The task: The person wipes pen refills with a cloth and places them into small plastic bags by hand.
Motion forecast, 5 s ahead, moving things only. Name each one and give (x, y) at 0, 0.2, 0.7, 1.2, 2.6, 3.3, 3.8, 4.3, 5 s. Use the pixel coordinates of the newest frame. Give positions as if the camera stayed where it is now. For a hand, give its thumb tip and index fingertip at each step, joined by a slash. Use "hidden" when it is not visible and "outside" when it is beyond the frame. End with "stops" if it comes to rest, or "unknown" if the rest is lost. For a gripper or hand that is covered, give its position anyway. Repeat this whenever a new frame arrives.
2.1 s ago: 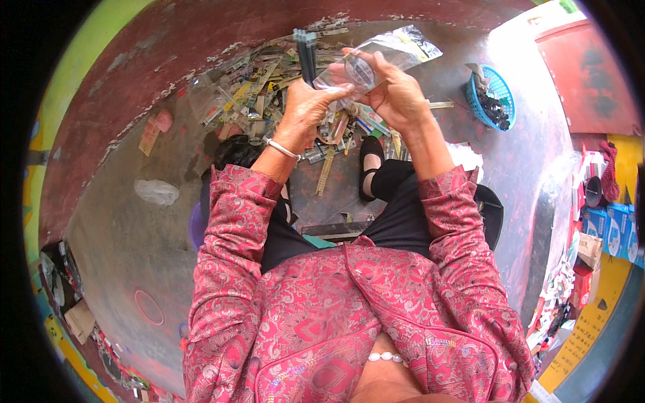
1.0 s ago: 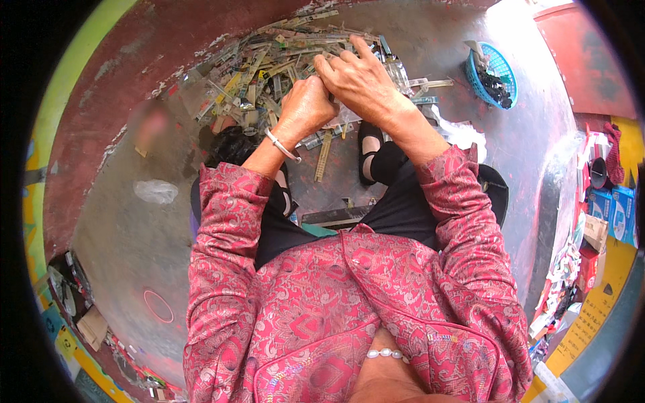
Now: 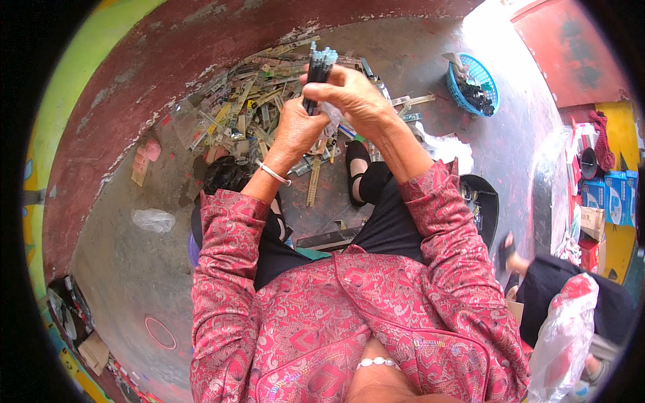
clear plastic bag with black and yellow header: (331, 116) (330, 113) (329, 106) (281, 68) (270, 88) (264, 85) (233, 93) (237, 86) (251, 86)
bundle of black pen refills: (317, 81) (318, 89) (408, 56) (335, 96) (325, 84) (332, 78) (333, 78) (315, 131) (306, 153)
left hand: (326, 110)/(325, 106) (333, 111)/(326, 108) (316, 108)/(312, 105) (283, 82)/(299, 104) (268, 68)/(295, 63) (287, 67)/(301, 70) (229, 73)/(254, 70) (201, 77)/(248, 58) (222, 73)/(280, 60)
right hand: (310, 86)/(312, 77) (295, 91)/(306, 97) (407, 24)/(403, 37) (306, 103)/(315, 98) (314, 85)/(327, 88) (318, 85)/(327, 78) (310, 91)/(331, 102) (292, 133)/(312, 146) (280, 131)/(294, 154)

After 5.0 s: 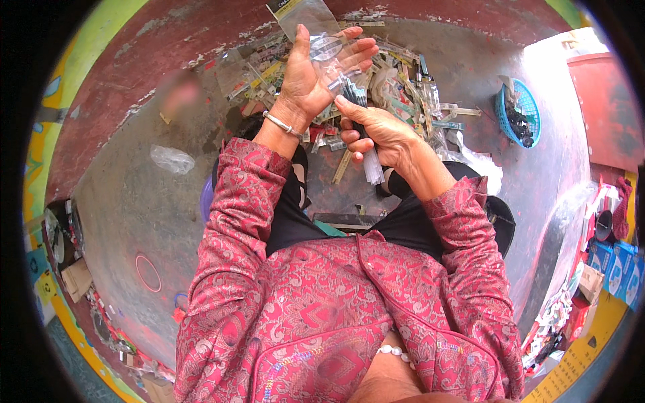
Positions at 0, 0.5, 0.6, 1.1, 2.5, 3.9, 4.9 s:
clear plastic bag with black and yellow header: (321, 45) (314, 51) (315, 45) (333, 32) (307, 51) (304, 61) (311, 47)
bundle of black pen refills: (360, 126) (356, 123) (359, 120) (396, 86) (391, 89) (389, 89) (389, 79)
left hand: (295, 25)/(356, 31) (287, 32)/(352, 32) (301, 26)/(356, 33) (365, 75)/(381, 59) (353, 72)/(363, 66) (359, 69)/(364, 70) (342, 54)/(364, 58)
right hand: (341, 97)/(347, 124) (333, 118)/(344, 136) (335, 122)/(348, 136) (366, 94)/(380, 94) (370, 95)/(367, 102) (371, 88)/(368, 94) (368, 82)/(370, 99)

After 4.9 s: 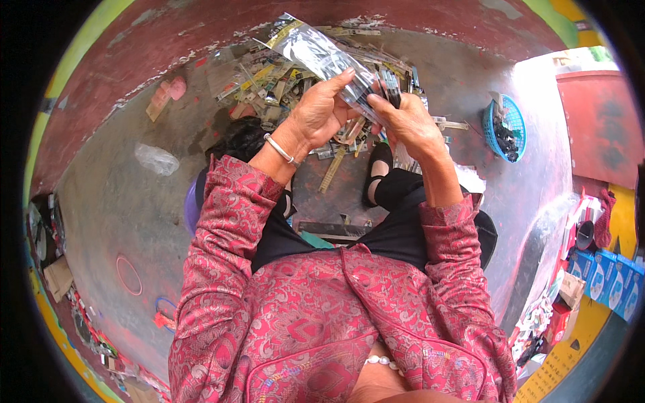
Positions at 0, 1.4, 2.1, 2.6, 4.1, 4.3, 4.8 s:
clear plastic bag with black and yellow header: (317, 55) (309, 75) (308, 55) (320, 54) (318, 75) (322, 83) (316, 77)
bundle of black pen refills: (392, 96) (403, 95) (393, 92) (393, 86) (398, 91) (407, 84) (419, 82)
left hand: (348, 67)/(369, 72) (338, 73)/(351, 74) (341, 59)/(361, 61) (361, 72)/(377, 72) (351, 80)/(364, 82) (347, 78)/(360, 80) (343, 74)/(357, 73)
right hand: (371, 98)/(371, 114) (383, 100)/(381, 117) (379, 99)/(382, 113) (377, 95)/(384, 111) (381, 95)/(381, 107) (392, 94)/(389, 106) (405, 87)/(406, 96)

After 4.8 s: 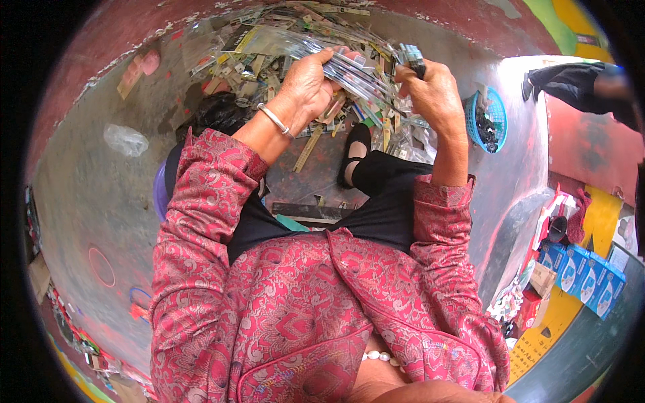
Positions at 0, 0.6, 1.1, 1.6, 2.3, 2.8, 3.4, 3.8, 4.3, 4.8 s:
clear plastic bag with black and yellow header: (302, 50) (297, 40) (320, 36) (312, 32) (321, 37) (322, 39) (318, 39) (320, 37) (327, 42) (325, 44)
bundle of black pen refills: (415, 66) (450, 72) (421, 58) (410, 78) (401, 76) (410, 77) (413, 77) (412, 79) (401, 77) (397, 84)
left hand: (333, 50)/(348, 50) (327, 34)/(340, 29) (349, 30)/(373, 33) (349, 35)/(371, 38) (353, 41)/(379, 53) (334, 32)/(380, 47) (339, 33)/(375, 40) (346, 34)/(383, 44) (362, 48)/(388, 58) (368, 63)/(378, 65)
right hand: (401, 69)/(400, 79) (429, 60)/(416, 68) (400, 42)/(408, 54) (393, 69)/(383, 81) (380, 79)/(384, 96) (386, 73)/(387, 93) (394, 76)/(399, 100) (398, 78)/(404, 102) (385, 78)/(394, 99) (382, 82)/(380, 100)

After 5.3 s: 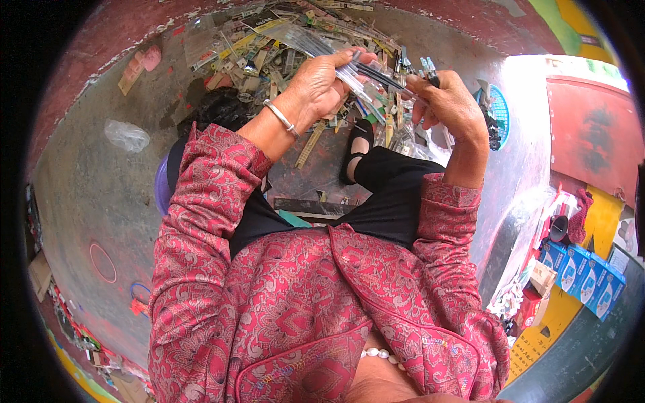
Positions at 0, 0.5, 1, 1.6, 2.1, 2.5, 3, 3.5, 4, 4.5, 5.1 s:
clear plastic bag with black and yellow header: (314, 50) (317, 39) (318, 36) (319, 34) (326, 24) (337, 25) (329, 24) (336, 26) (317, 21) (303, 24) (305, 23)
bundle of black pen refills: (429, 79) (428, 66) (467, 70) (444, 66) (400, 87) (388, 103) (377, 101) (370, 103) (363, 89) (365, 67) (386, 70)
left hand: (351, 51)/(362, 50) (353, 37)/(370, 38) (350, 30)/(370, 29) (360, 39)/(378, 38) (372, 48)/(392, 54) (386, 67)/(399, 66) (370, 51)/(382, 58) (371, 57)/(380, 70) (362, 41)/(373, 50) (334, 17)/(364, 29) (332, 15)/(362, 23)
right hand: (407, 75)/(409, 100) (409, 60)/(412, 71) (442, 52)/(432, 62) (411, 56)/(410, 71) (378, 76)/(370, 89) (367, 82)/(355, 83) (368, 80)/(360, 76) (361, 81)/(350, 89) (374, 91)/(354, 88) (378, 88)/(368, 96) (399, 94)/(391, 102)

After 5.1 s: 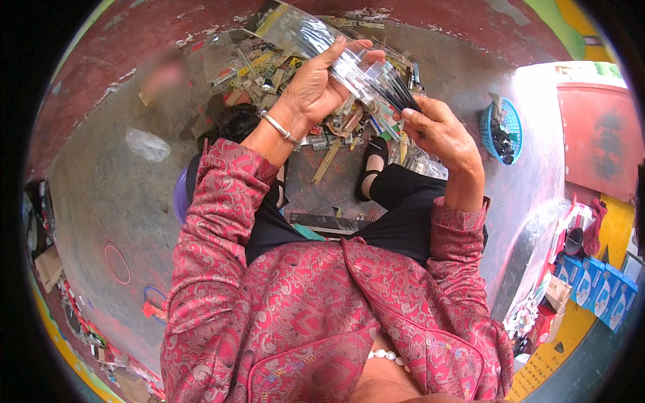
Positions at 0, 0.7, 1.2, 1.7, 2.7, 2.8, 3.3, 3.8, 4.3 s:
clear plastic bag with black and yellow header: (315, 45) (324, 44) (332, 49) (321, 63) (320, 52) (319, 50) (324, 48) (333, 45) (333, 56)
bundle of black pen refills: (393, 89) (397, 87) (389, 82) (420, 74) (421, 74) (417, 81) (414, 87) (412, 88) (417, 90)
left hand: (340, 37)/(369, 43) (351, 46)/(377, 51) (377, 67)/(396, 69) (352, 57)/(365, 53) (347, 42)/(375, 44) (348, 41)/(376, 43) (358, 47)/(384, 48) (369, 55)/(395, 61) (358, 50)/(387, 55)
right hand: (405, 111)/(399, 119) (408, 105)/(412, 105) (392, 98)/(395, 99) (420, 79)/(414, 93) (422, 93)/(424, 109) (421, 99)/(424, 113) (419, 103)/(426, 119) (419, 101)/(426, 116) (425, 103)/(432, 124)

